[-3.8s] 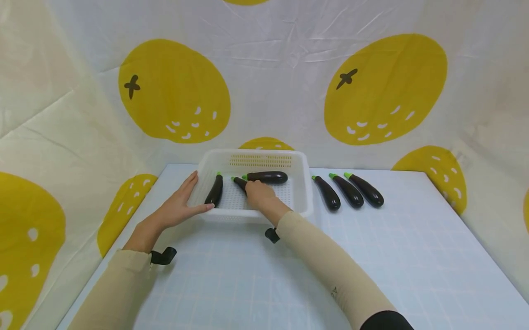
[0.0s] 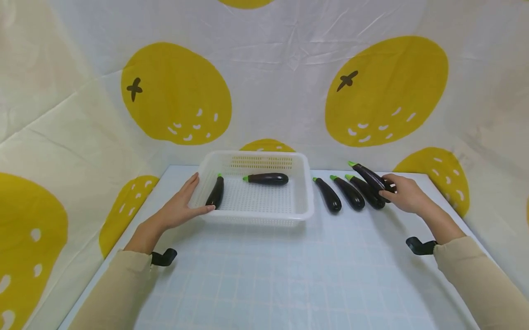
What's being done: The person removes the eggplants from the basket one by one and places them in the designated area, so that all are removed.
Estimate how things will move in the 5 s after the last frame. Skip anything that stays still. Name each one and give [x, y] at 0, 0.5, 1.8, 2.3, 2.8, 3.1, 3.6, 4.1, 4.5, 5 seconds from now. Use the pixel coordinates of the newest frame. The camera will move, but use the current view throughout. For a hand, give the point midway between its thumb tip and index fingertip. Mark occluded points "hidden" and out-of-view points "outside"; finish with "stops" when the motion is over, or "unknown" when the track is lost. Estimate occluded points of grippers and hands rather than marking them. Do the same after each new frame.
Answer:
dark purple toy eggplant: [373, 181] [384, 183] [385, 187] stops
right hand: [383, 186] [396, 190] [400, 191] [383, 184] [351, 179] [328, 177] [292, 172] [271, 171] [267, 178] [270, 182]

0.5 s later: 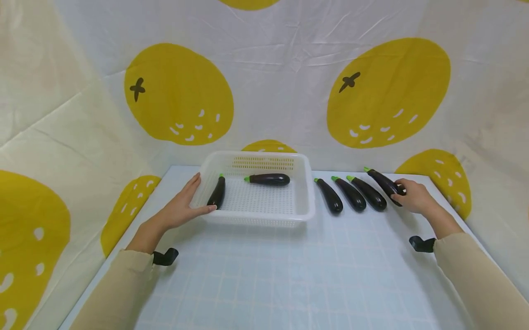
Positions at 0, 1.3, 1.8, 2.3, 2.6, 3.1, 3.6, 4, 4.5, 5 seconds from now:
right hand: [398, 192] [402, 193] [384, 185] [352, 181] [329, 178] [293, 172] [272, 172] [269, 178] [271, 183] [271, 185]

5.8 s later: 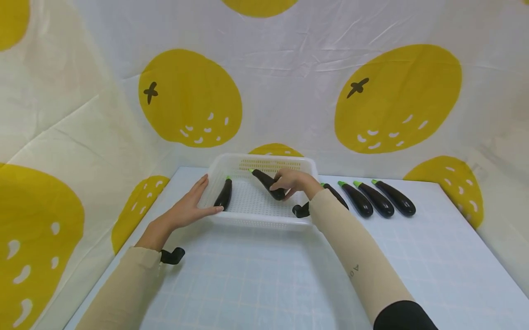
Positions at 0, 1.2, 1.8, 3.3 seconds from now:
dark purple toy eggplant: [269, 183] [277, 178] [289, 182] [350, 186]
right hand: [271, 189] [277, 184] [292, 188] [359, 194]

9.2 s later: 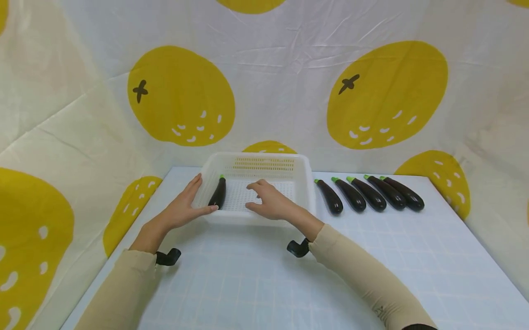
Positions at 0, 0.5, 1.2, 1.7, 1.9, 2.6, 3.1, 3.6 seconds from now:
dark purple toy eggplant: [218, 193] [218, 193] [217, 193] [220, 191] [223, 192] [227, 185] [243, 178] [276, 174]
right hand: [245, 197] [227, 191] [216, 197] [217, 202] [219, 201] [229, 196] [249, 193] [282, 188]

